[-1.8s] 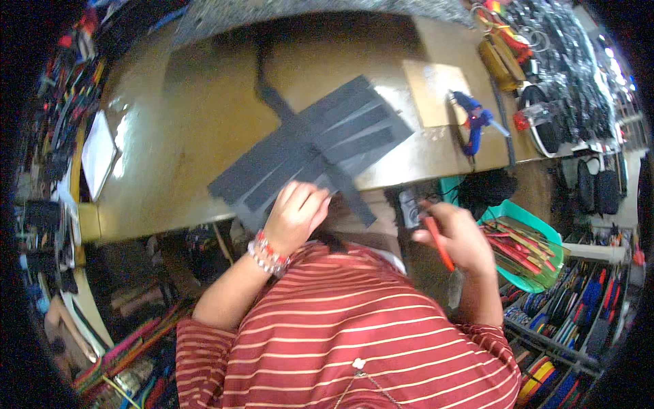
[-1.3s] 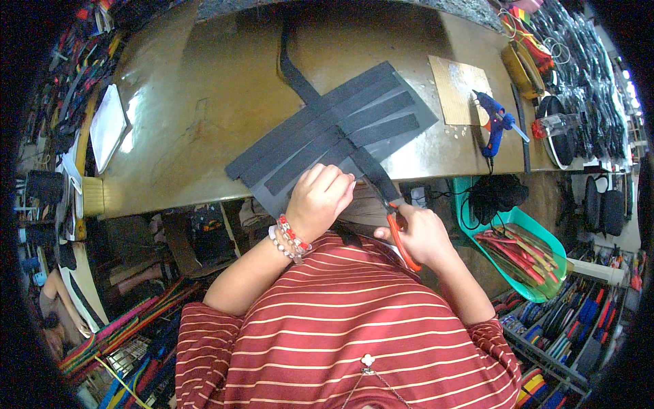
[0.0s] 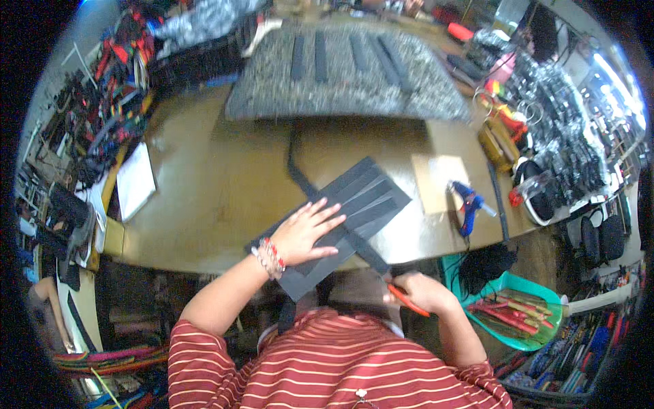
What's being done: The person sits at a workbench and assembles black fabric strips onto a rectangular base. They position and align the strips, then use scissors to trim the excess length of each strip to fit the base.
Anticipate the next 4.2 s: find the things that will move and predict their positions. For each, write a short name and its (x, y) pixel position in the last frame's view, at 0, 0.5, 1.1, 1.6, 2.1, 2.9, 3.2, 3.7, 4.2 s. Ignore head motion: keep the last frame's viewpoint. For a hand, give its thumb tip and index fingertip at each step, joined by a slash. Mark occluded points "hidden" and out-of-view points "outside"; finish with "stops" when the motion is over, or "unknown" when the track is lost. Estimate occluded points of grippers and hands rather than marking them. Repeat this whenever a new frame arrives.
black rectangular fabric panel with attached strips and strap: (329, 225) (335, 224) (335, 231) (349, 225) (349, 219) (343, 218) stops
orange-handled scissors: (402, 294) (441, 258) (382, 219) (387, 209) (383, 193) (382, 254) (385, 236) stops
left hand: (338, 255)/(344, 216) (377, 238)/(370, 220) (351, 216)/(351, 209) (365, 206)/(357, 206) (349, 203)/(349, 203) (352, 204)/(351, 204) (354, 203)/(352, 204) (352, 205)/(358, 195) (347, 205)/(354, 196)
right hand: (381, 300)/(397, 292) (427, 259)/(437, 251) (370, 223)/(380, 214) (376, 212)/(382, 194) (379, 200)/(385, 189) (368, 262)/(389, 251) (370, 248)/(391, 228) (370, 244)/(390, 232) (372, 244)/(389, 224)

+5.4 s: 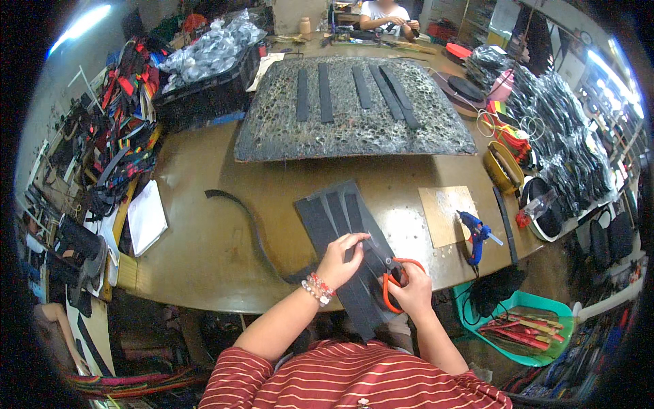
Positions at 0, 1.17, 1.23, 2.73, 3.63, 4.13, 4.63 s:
black rectangular fabric panel with attached strips and strap: (349, 256) (352, 254) (352, 253) (333, 258) stops
orange-handled scissors: (391, 270) (399, 273) (399, 274) (435, 234) stops
left hand: (360, 246)/(366, 236) (356, 241)/(364, 231) (357, 241)/(364, 231) (359, 256)/(352, 228) (286, 315)/(285, 312) (245, 277)/(233, 273) (228, 255)/(233, 248)
right hand: (380, 280)/(399, 270) (387, 289)/(412, 289) (387, 288)/(412, 287) (390, 198)/(388, 193) (342, 301)/(336, 287) (323, 282)/(321, 247) (318, 289)/(321, 251)

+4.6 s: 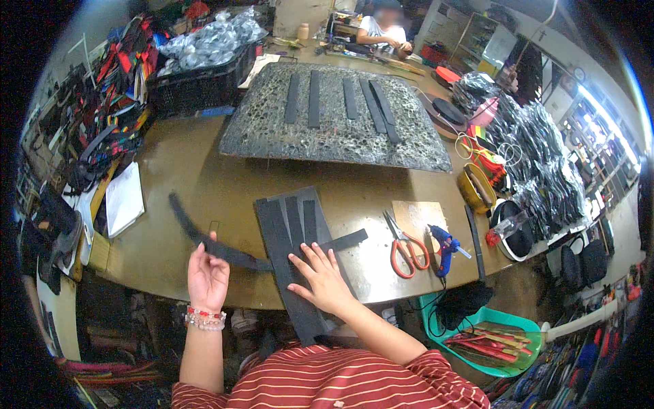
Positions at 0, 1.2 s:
left hand: (203, 245)/(208, 239) (264, 260)/(262, 252)
right hand: (288, 288)/(294, 251) (291, 279)/(286, 266)

